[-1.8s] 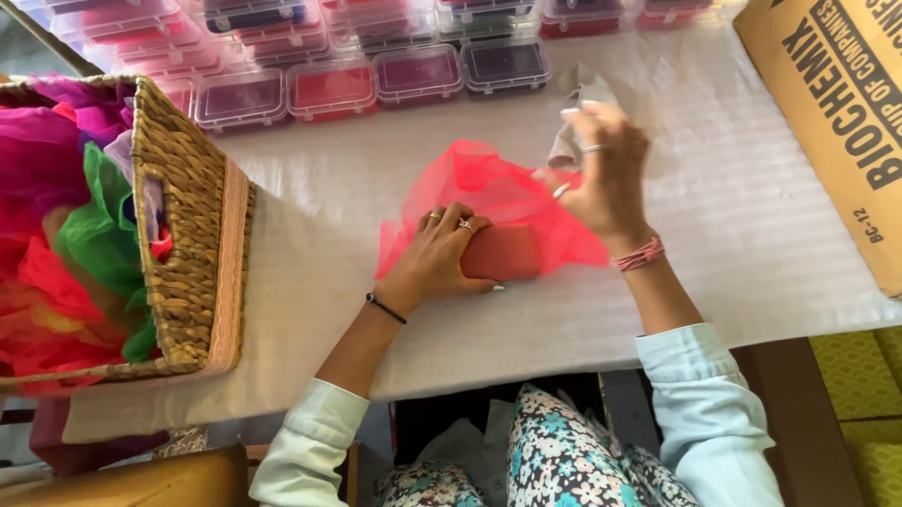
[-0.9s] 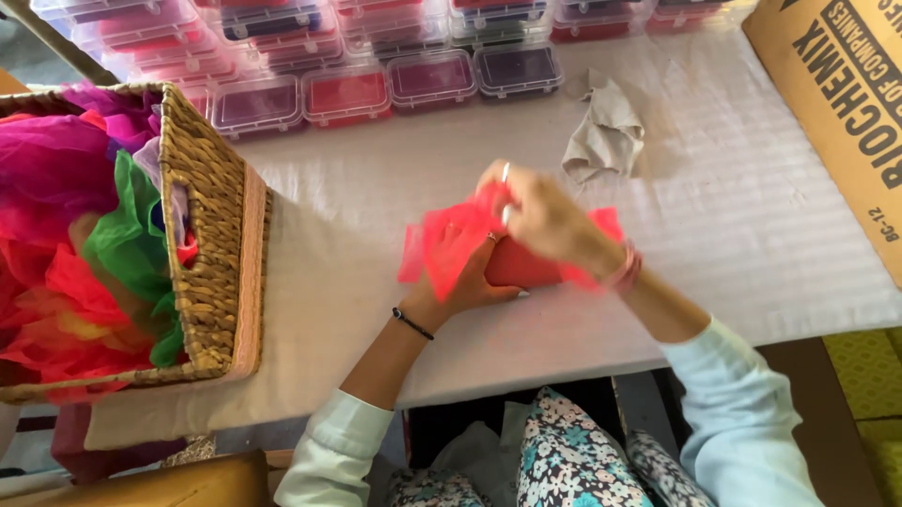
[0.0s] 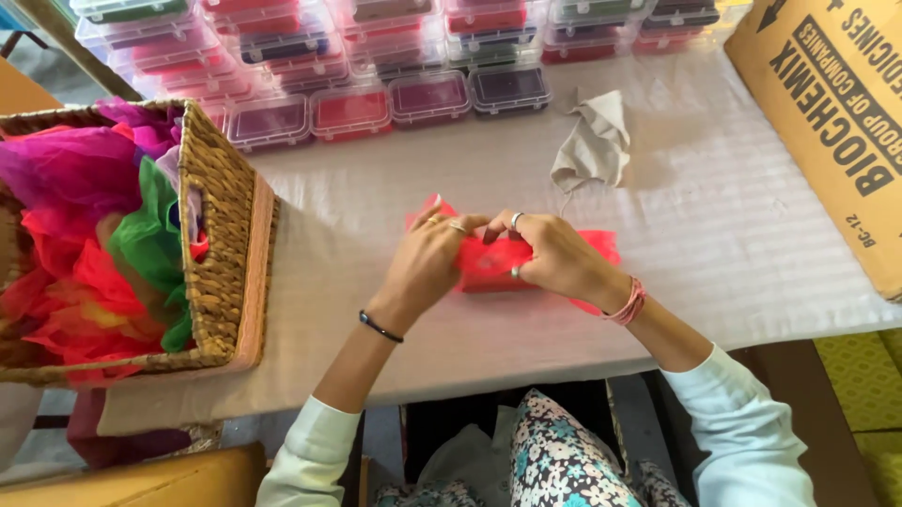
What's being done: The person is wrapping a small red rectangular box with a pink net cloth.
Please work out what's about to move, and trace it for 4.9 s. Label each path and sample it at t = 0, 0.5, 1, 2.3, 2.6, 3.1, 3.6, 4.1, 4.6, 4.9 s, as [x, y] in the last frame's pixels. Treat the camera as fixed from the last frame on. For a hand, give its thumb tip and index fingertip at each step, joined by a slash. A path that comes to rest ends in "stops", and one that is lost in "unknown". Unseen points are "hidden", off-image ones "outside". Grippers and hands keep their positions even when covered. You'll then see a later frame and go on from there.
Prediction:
small red rectangular box: [499, 270] [499, 270] [508, 269] [515, 207] [513, 224] [506, 215] [502, 217] stops
pink net cloth: [505, 256] [507, 272] [506, 280] [517, 200] [517, 211] [507, 202] [509, 200] [507, 204] stops
left hand: [455, 250]/[477, 216] [483, 305]/[484, 264] [465, 301]/[491, 256] [492, 212]/[478, 198] [496, 212]/[486, 200] [479, 197]/[482, 184] [469, 197]/[475, 186] [467, 200]/[479, 187] [469, 202]/[484, 187] [459, 202]/[476, 188]
right hand: [509, 261]/[495, 230] [558, 281]/[535, 265] [538, 300]/[526, 267] [524, 199]/[523, 196] [528, 202]/[527, 206] [553, 169]/[538, 162] [580, 128]/[591, 88] [522, 195]/[504, 178] [514, 214]/[509, 192] [500, 243]/[489, 186]

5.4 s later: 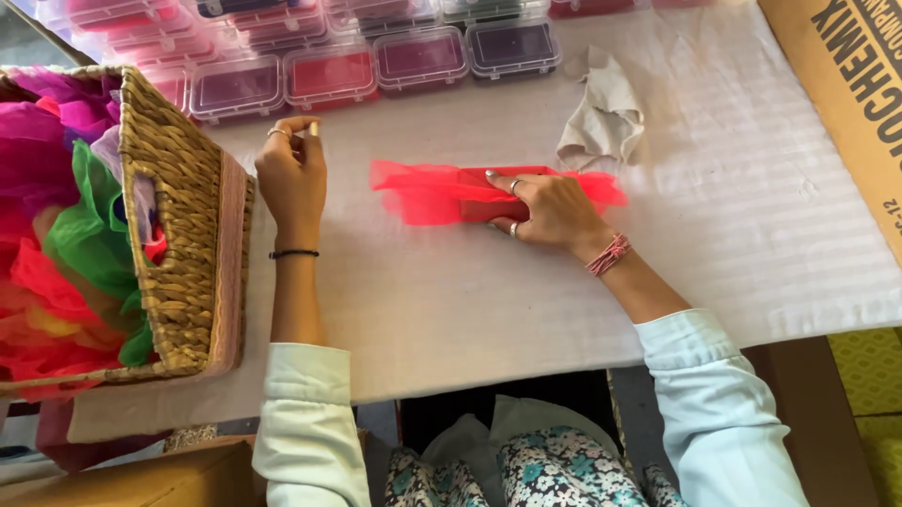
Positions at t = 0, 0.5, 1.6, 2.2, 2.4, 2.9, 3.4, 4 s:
small red rectangular box: [503, 196] [500, 197] [502, 194] [499, 194] [501, 193] [501, 192] [499, 193] [492, 181]
left hand: [321, 129]/[324, 128] [416, 190]/[418, 156] [491, 199]/[513, 166] [493, 233]/[491, 163] [487, 227]/[488, 166] [486, 217]/[487, 170] [479, 222]/[487, 171] [477, 214]/[476, 170]
right hand: [497, 228]/[493, 174] [497, 229]/[492, 173] [500, 224]/[508, 200] [502, 224]/[506, 177] [498, 220]/[505, 185] [496, 216]/[499, 189] [507, 219]/[489, 189] [514, 209]/[501, 176]

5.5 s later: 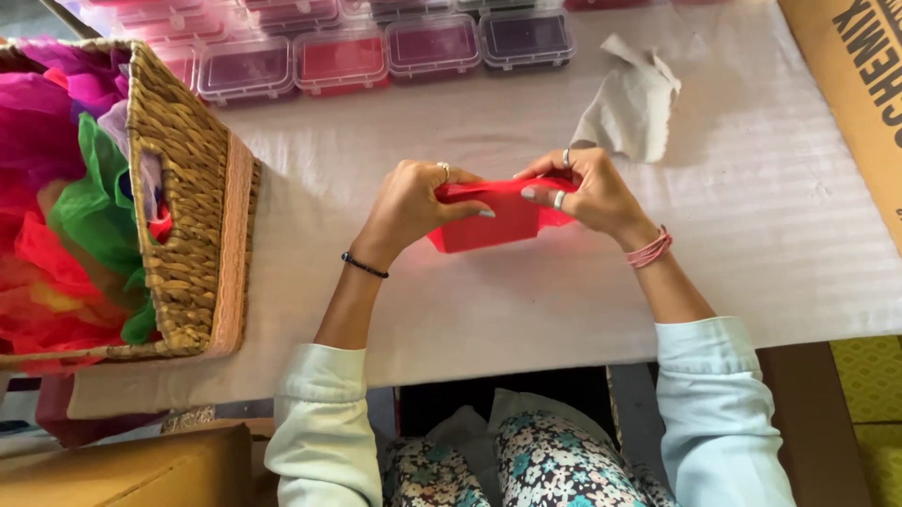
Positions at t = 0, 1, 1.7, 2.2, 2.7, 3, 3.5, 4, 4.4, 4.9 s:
small red rectangular box: [488, 218] [484, 215] [482, 211] [489, 205] [512, 176] [534, 159] [506, 184] [494, 195] stops
pink net cloth: [496, 213] [492, 210] [490, 204] [502, 198] [511, 171] [519, 154] [491, 176] [488, 190] [487, 190] [480, 189]
left hand: [488, 211]/[483, 179] [466, 188]/[466, 186] [471, 195]/[469, 190] [446, 162]/[437, 156] [433, 160]/[420, 162] [379, 142]/[376, 139] [462, 181]/[481, 161] [446, 168]/[447, 144] [445, 169]/[445, 138] [449, 173]/[459, 157]
right hand: [526, 195]/[521, 177] [486, 249]/[476, 154] [490, 236]/[475, 171] [487, 237]/[479, 185] [499, 209]/[497, 161] [509, 194]/[524, 142] [479, 217]/[493, 163] [468, 227]/[472, 177] stops

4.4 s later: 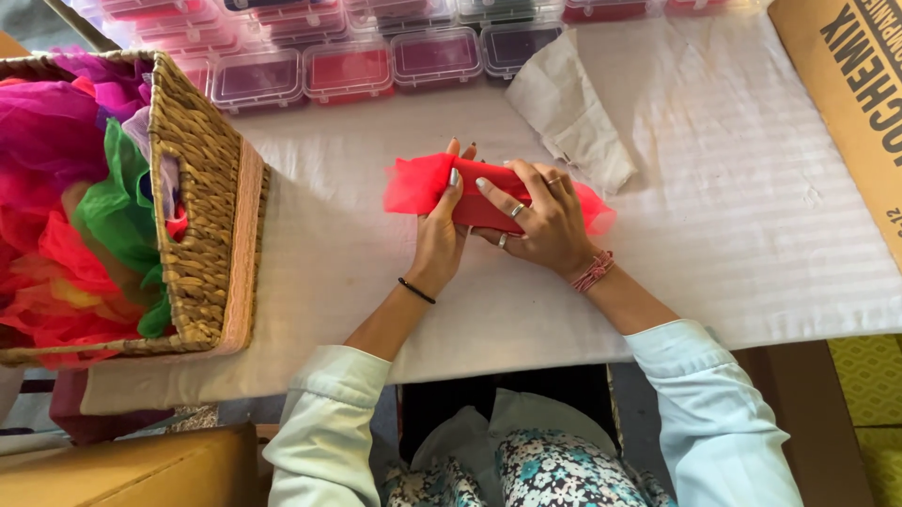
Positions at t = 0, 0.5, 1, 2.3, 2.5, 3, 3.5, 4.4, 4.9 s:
small red rectangular box: [499, 199] [502, 205] [502, 217] [502, 215] [503, 213] [496, 220] [496, 251] [493, 248] [503, 237]
pink net cloth: [493, 194] [487, 193] [505, 206] [510, 214] [509, 213] [500, 219] [502, 246] [507, 233] [515, 204]
left hand: [452, 174]/[453, 144] [456, 177]/[466, 162] [459, 207]/[461, 170] [487, 202]/[493, 194] [487, 208]/[500, 188] [484, 209]/[484, 175] [508, 249]/[476, 227] [506, 237]/[513, 192] [517, 221]/[514, 183]
right hand: [474, 230]/[480, 180] [478, 235]/[479, 185] [482, 238]/[497, 199] [512, 195]/[518, 199] [508, 205]/[518, 195] [516, 211]/[513, 177] [522, 238]/[499, 209] [571, 188]/[552, 179] [567, 156]/[532, 158]

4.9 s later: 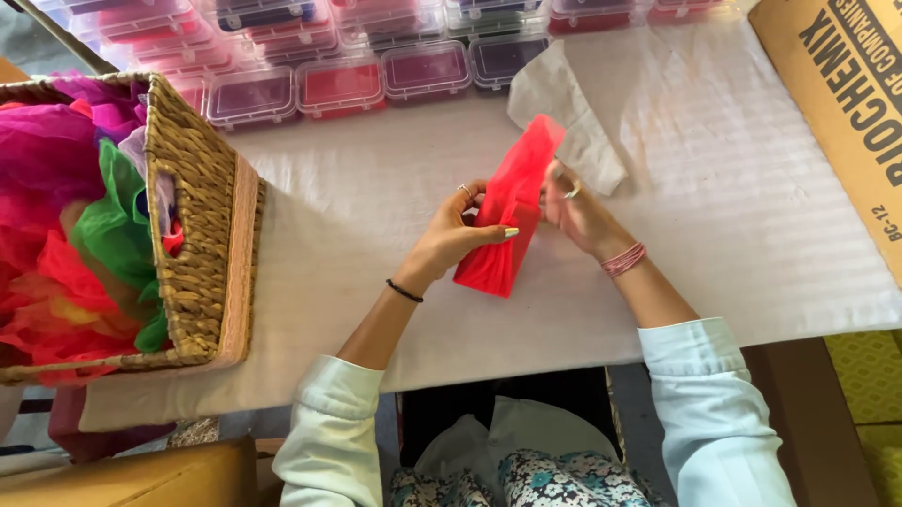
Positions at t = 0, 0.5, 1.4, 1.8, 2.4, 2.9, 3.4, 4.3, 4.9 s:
small red rectangular box: [498, 246] [502, 239] [505, 241] [498, 232] [484, 223] [480, 219] [480, 221] [484, 221] [487, 221]
pink net cloth: [509, 214] [512, 221] [515, 224] [502, 226] [484, 223] [480, 219] [480, 221] [484, 221] [487, 221]
left hand: [511, 231]/[507, 193] [515, 230]/[494, 159] [516, 231]/[497, 171] [508, 218]/[486, 174] [479, 206]/[472, 168] [465, 205]/[462, 167] [445, 193]/[458, 165] [479, 204]/[465, 169] [483, 218]/[467, 168]
right hand: [559, 166]/[525, 168] [519, 182]/[508, 174] [534, 189]/[547, 179] [533, 194]/[518, 179] [504, 237]/[482, 228] [500, 257]/[473, 231] [478, 269]/[473, 233] [501, 226]/[482, 193] [513, 209]/[501, 201]

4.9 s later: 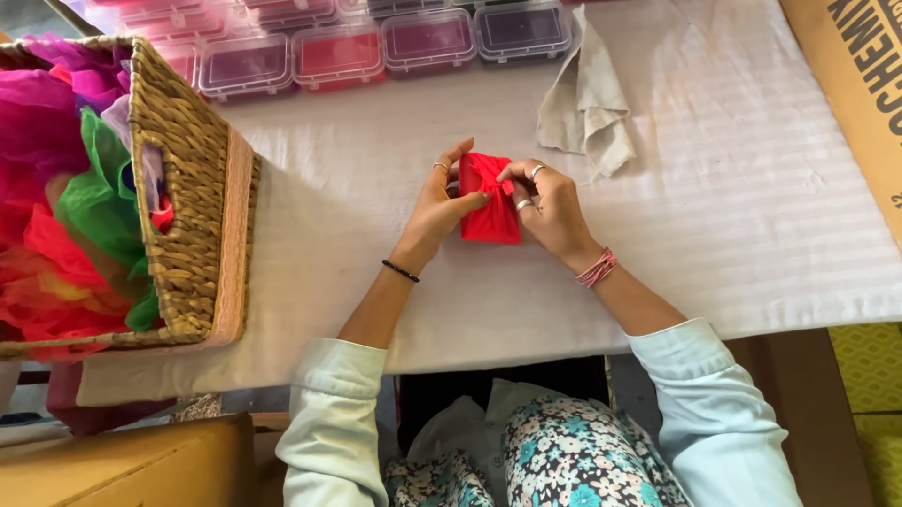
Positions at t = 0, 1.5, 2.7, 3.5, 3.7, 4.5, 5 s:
small red rectangular box: [489, 199] [485, 203] [503, 160] [507, 167] [503, 175] [504, 181] [504, 160]
pink net cloth: [489, 199] [485, 203] [503, 160] [507, 167] [503, 175] [504, 181] [504, 160]
left hand: [485, 196]/[469, 144] [472, 191]/[464, 152] [474, 167]/[470, 150] [507, 218]/[477, 126] [501, 216]/[483, 140] [505, 221]/[492, 147] [527, 216]/[513, 145]
right hand: [516, 187]/[504, 179] [495, 212]/[492, 199] [532, 168]/[527, 151] [543, 163]/[534, 149] [536, 168]/[528, 155] [535, 171]/[523, 155] [535, 150]/[525, 139]

